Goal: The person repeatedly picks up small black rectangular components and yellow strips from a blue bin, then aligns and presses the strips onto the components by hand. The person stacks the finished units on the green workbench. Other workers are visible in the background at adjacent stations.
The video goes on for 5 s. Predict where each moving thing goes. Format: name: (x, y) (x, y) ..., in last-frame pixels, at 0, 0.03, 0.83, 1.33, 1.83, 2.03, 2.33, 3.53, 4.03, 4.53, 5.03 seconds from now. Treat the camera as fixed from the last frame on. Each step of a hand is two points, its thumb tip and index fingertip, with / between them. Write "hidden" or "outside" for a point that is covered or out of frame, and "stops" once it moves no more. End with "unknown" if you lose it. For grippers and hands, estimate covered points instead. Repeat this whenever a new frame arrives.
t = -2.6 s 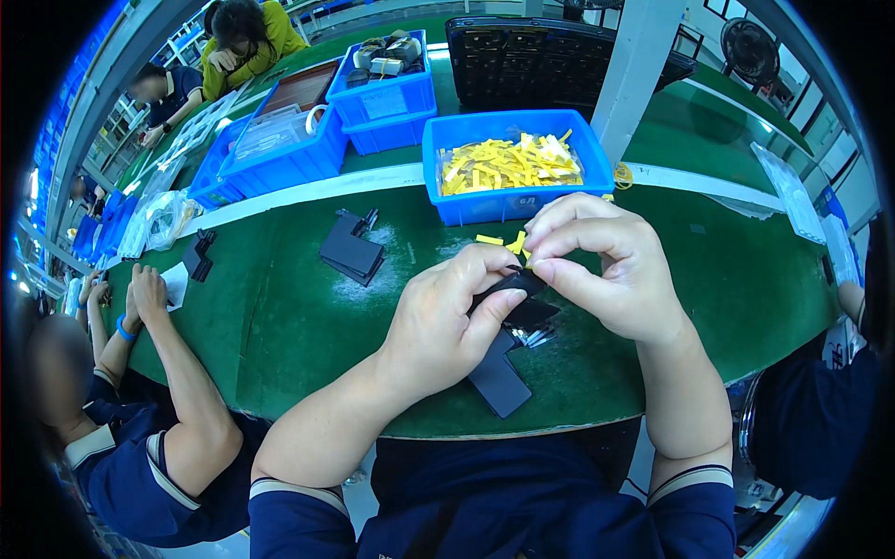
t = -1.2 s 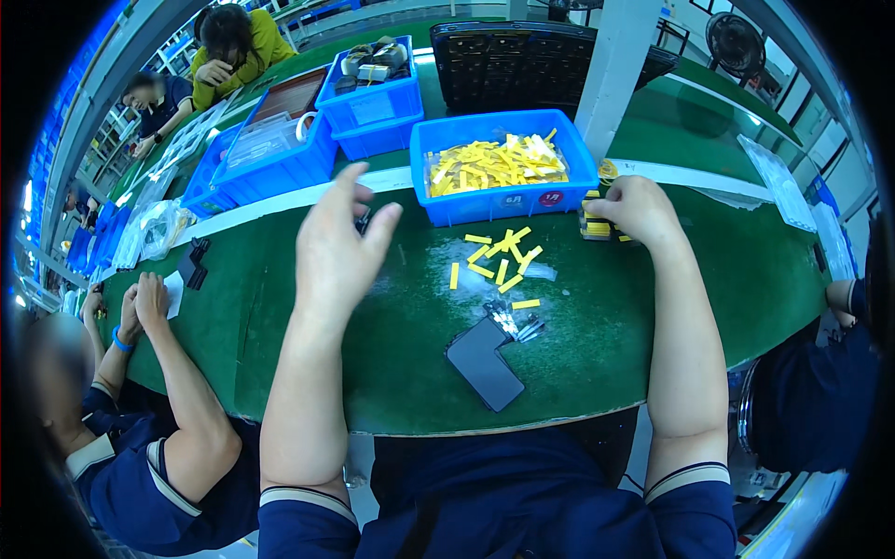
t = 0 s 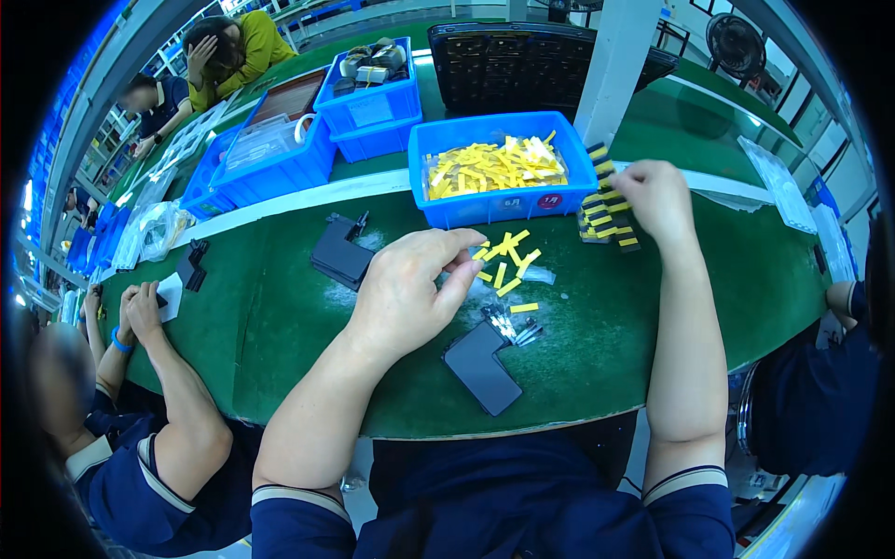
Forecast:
black L-shaped component: (481, 365) (481, 365) (481, 365) (481, 365) (479, 306) (490, 299) (493, 300) (496, 303) (495, 294) (491, 301) (486, 274)
sheet of yellow and black adhesive strips: (608, 182) (611, 173) (516, 215) (566, 207) (544, 231) (544, 267) (543, 259) (533, 256) (542, 263) (577, 204) (474, 202)
left hand: (469, 267)/(476, 238) (469, 267)/(477, 237) (478, 250)/(478, 236) (493, 306)/(469, 259) (492, 288)/(480, 250) (495, 278)/(486, 258) (486, 263)/(494, 258) (494, 273)/(497, 259) (488, 279)/(490, 252) (495, 288)/(500, 273) (481, 265)/(474, 244)
right hand: (619, 184)/(623, 187) (624, 171)/(626, 175) (498, 257)/(496, 239) (533, 218)/(526, 204) (516, 243)/(513, 224) (508, 269)/(512, 239) (509, 256)/(511, 241) (506, 258)/(510, 241) (517, 267)/(508, 227) (557, 216)/(564, 213) (548, 227)/(551, 205)

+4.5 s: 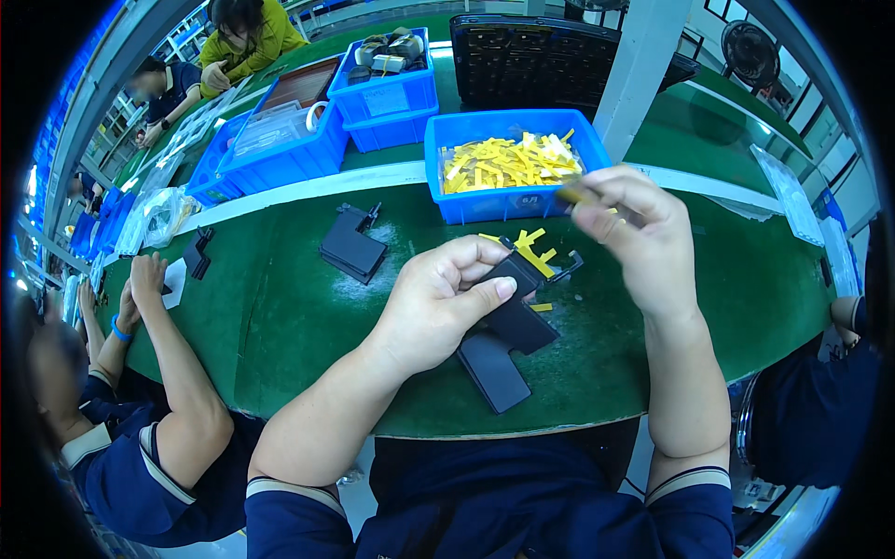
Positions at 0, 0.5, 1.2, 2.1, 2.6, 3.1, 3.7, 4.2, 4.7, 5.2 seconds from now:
black L-shaped component: (512, 302) (506, 273) (507, 273) (521, 292) (522, 293) (509, 277) (520, 288) (529, 296) (524, 300) (519, 293)
sheet of yellow and black adhesive strips: (598, 205) (493, 198) (493, 198) (519, 218) (519, 215) (503, 210) (532, 228) (537, 225) (563, 260) (560, 243)
left hand: (512, 287)/(516, 271) (498, 262)/(491, 241) (495, 261)/(488, 240) (508, 274)/(508, 250) (505, 274)/(504, 248) (502, 265)/(493, 243) (522, 294)/(512, 267) (516, 292)/(516, 265) (518, 293)/(516, 275) (508, 286)/(504, 269)
right hand: (578, 216)/(585, 214) (569, 227)/(574, 205) (555, 230)/(554, 218) (553, 249)/(560, 244) (550, 253)/(540, 231) (532, 261)/(533, 240) (535, 272)/(546, 259) (540, 245)/(528, 170) (558, 283)/(551, 268) (555, 225)/(545, 208)

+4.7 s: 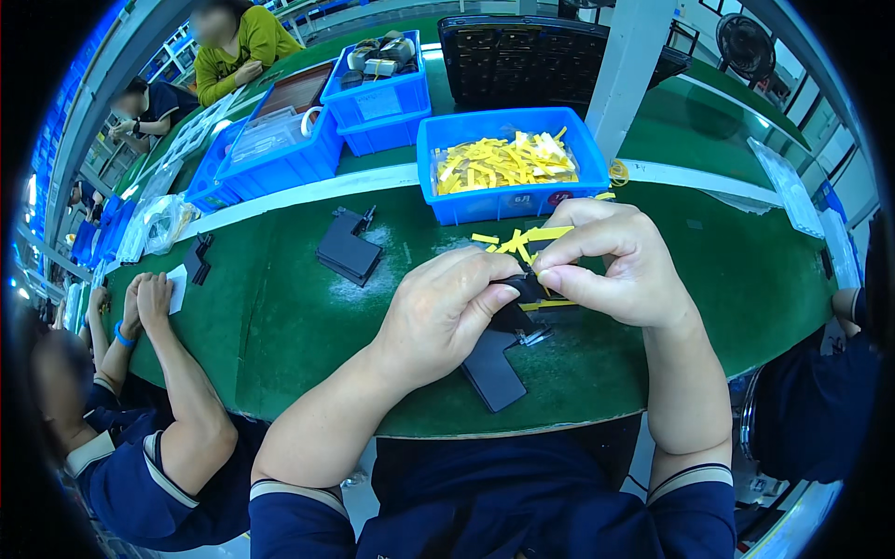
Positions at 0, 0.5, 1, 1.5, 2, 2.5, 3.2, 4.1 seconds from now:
black L-shaped component: (515, 300) (509, 293) (354, 251) (346, 242) stops
black L-shaped component: (491, 369) (491, 369) (491, 369) (491, 369) (507, 355) (515, 302) stops
sheet of yellow and black adhesive strips: (554, 259) (553, 242) (542, 224) (558, 206) (557, 211) (558, 237) (554, 242) (543, 248)
left hand: (510, 293)/(508, 275) (500, 286)/(496, 270) (335, 200)/(312, 180) (483, 255)/(479, 237) (510, 404)/(488, 319) (501, 280)/(502, 265) (498, 283)/(499, 257) (503, 284)/(503, 257)
right hand: (549, 282)/(543, 268) (547, 224)/(538, 207) (534, 230)/(534, 194) (557, 202)/(557, 168) (543, 220)/(542, 212) (536, 252)/(535, 231) (547, 252)/(531, 237) (529, 260)/(523, 238)

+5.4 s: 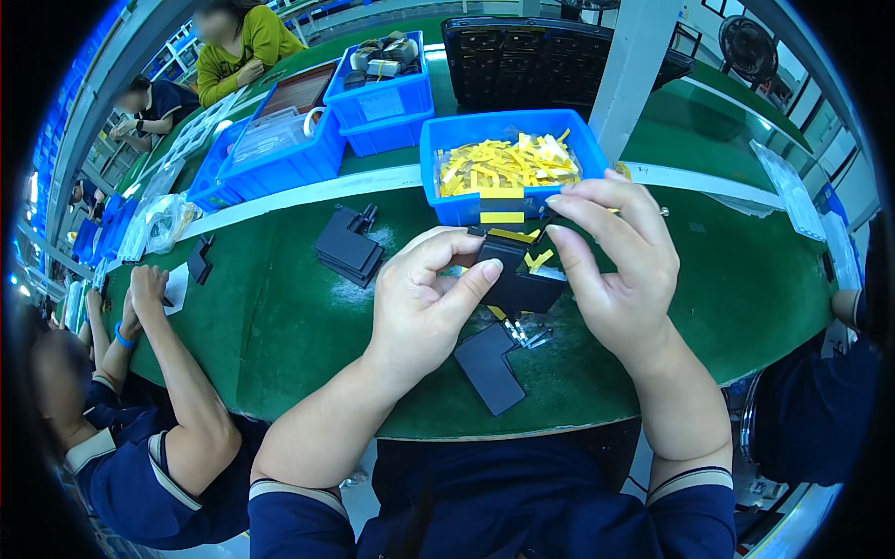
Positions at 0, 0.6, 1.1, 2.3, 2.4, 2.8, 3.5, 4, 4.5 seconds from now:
black L-shaped component: (513, 278) (511, 279) (519, 285) (507, 276) (509, 280) (514, 290) (526, 303) (522, 303) (442, 242)
sheet of yellow and black adhesive strips: (501, 208) (499, 211) (510, 216) (503, 212) (503, 213) (525, 238) (538, 245) (553, 253) (570, 231)
left hand: (491, 268)/(482, 246) (492, 269)/(483, 248) (493, 272)/(492, 255) (495, 270)/(487, 249) (500, 274)/(491, 251) (510, 291)/(508, 268) (512, 301)/(506, 278) (509, 300)/(514, 281) (426, 219)/(430, 198)
right hand: (566, 230)/(564, 208) (557, 230)/(549, 221) (545, 246)/(553, 241) (528, 271)/(527, 238) (529, 266)/(530, 240) (531, 280)/(537, 266) (537, 248)/(516, 211) (553, 285)/(546, 272) (563, 220)/(557, 192)

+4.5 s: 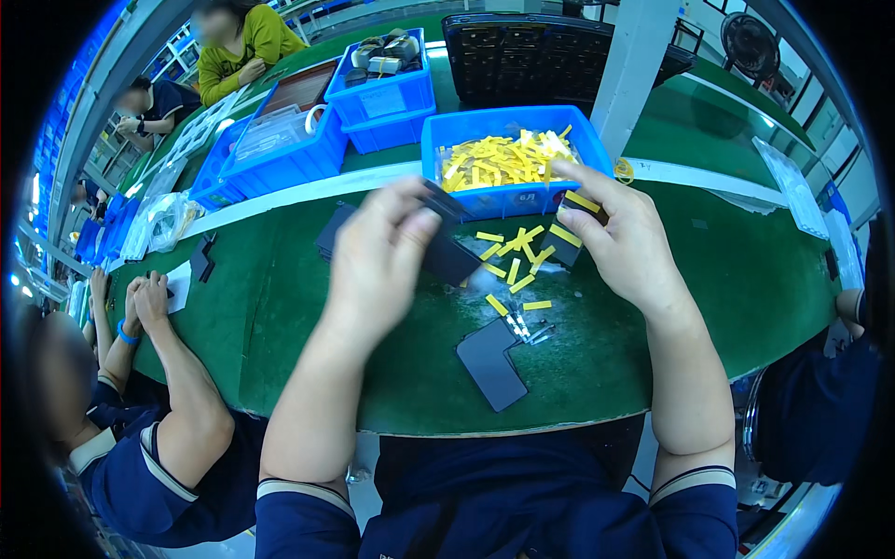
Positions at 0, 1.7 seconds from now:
black L-shaped component: (442, 238) (348, 234)
sheet of yellow and black adhesive strips: (571, 226) (551, 238)
left hand: (426, 215)/(429, 194) (509, 348)/(500, 306)
right hand: (564, 215)/(558, 187) (554, 241)/(557, 225)

